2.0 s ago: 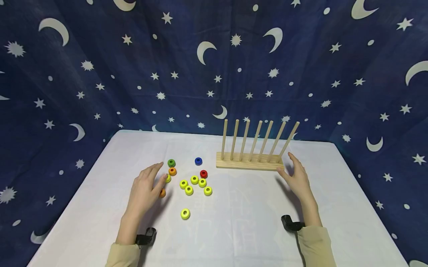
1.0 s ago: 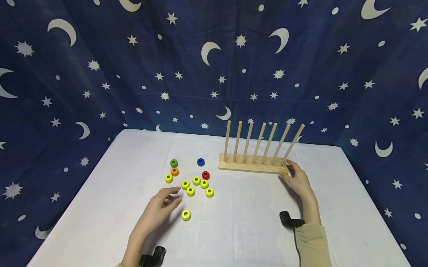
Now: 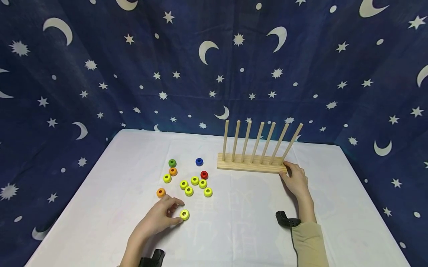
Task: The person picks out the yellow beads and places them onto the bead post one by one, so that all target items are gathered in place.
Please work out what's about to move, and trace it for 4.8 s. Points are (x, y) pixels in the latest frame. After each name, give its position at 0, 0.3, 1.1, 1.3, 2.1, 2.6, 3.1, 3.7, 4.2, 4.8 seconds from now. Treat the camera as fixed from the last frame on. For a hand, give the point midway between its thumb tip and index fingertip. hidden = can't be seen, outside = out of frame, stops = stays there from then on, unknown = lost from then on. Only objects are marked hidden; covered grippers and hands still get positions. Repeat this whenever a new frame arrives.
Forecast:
yellow bead: (185, 214) (184, 215) (184, 214) (185, 212) (187, 197) (192, 178) (202, 164) (209, 149) (213, 138) (218, 126)
left hand: (184, 215) (185, 218) (186, 219) (186, 217) (189, 201) (194, 182) (204, 167) (211, 152) (215, 140) (220, 127)

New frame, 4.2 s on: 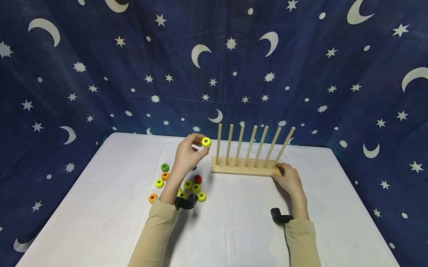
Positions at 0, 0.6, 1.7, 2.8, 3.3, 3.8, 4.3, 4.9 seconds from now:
yellow bead: (206, 142) (211, 129) (220, 122) (220, 127) (217, 162) stops
left hand: (208, 144) (213, 130) (222, 123) (222, 128) (221, 128) (215, 134) (203, 146) (188, 162)

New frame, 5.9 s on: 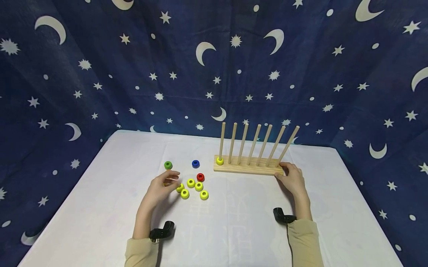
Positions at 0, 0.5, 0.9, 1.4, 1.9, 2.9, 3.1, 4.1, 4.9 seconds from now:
yellow bead: (180, 188) (180, 188) (179, 187) (179, 186) (179, 184) (179, 172) (179, 170) (190, 159) (198, 141)
left hand: (180, 179) (180, 186) (181, 188) (180, 188) (181, 186) (181, 173) (181, 171) (193, 161) (200, 142)

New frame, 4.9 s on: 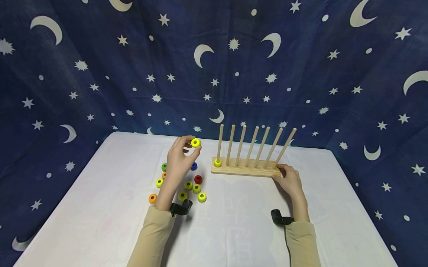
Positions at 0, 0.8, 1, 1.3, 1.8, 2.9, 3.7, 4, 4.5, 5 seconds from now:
yellow bead: (196, 142) (211, 127) (215, 125) (219, 123) (221, 123) (221, 127) (218, 159) stops
left hand: (198, 144) (214, 128) (218, 125) (222, 124) (225, 123) (225, 126) (224, 127) (221, 129) (214, 135) (205, 146)

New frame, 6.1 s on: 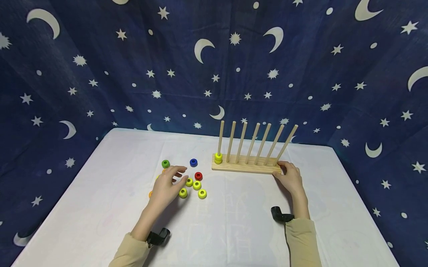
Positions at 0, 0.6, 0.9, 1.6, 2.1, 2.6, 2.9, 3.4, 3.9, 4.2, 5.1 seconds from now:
yellow bead: (183, 193) (183, 193) (183, 193) (183, 192) (183, 193) (183, 191) (182, 191) (184, 189) (187, 184) (192, 178) (207, 163)
left hand: (188, 174) (186, 188) (185, 191) (184, 195) (184, 195) (183, 194) (183, 193) (185, 192) (188, 187) (193, 181) (208, 165)

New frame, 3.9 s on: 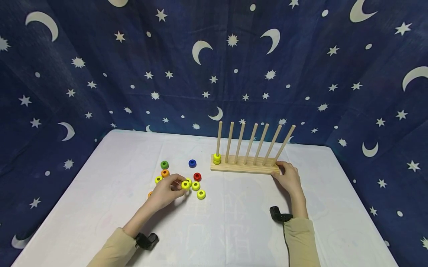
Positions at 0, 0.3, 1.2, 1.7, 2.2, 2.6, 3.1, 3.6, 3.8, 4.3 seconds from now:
yellow bead: (185, 185) (190, 179) (205, 163) (215, 154) (223, 138) (223, 126) (220, 116) stops
left hand: (187, 188) (191, 182) (207, 166) (216, 156) (225, 139) (225, 127) (223, 117) stops

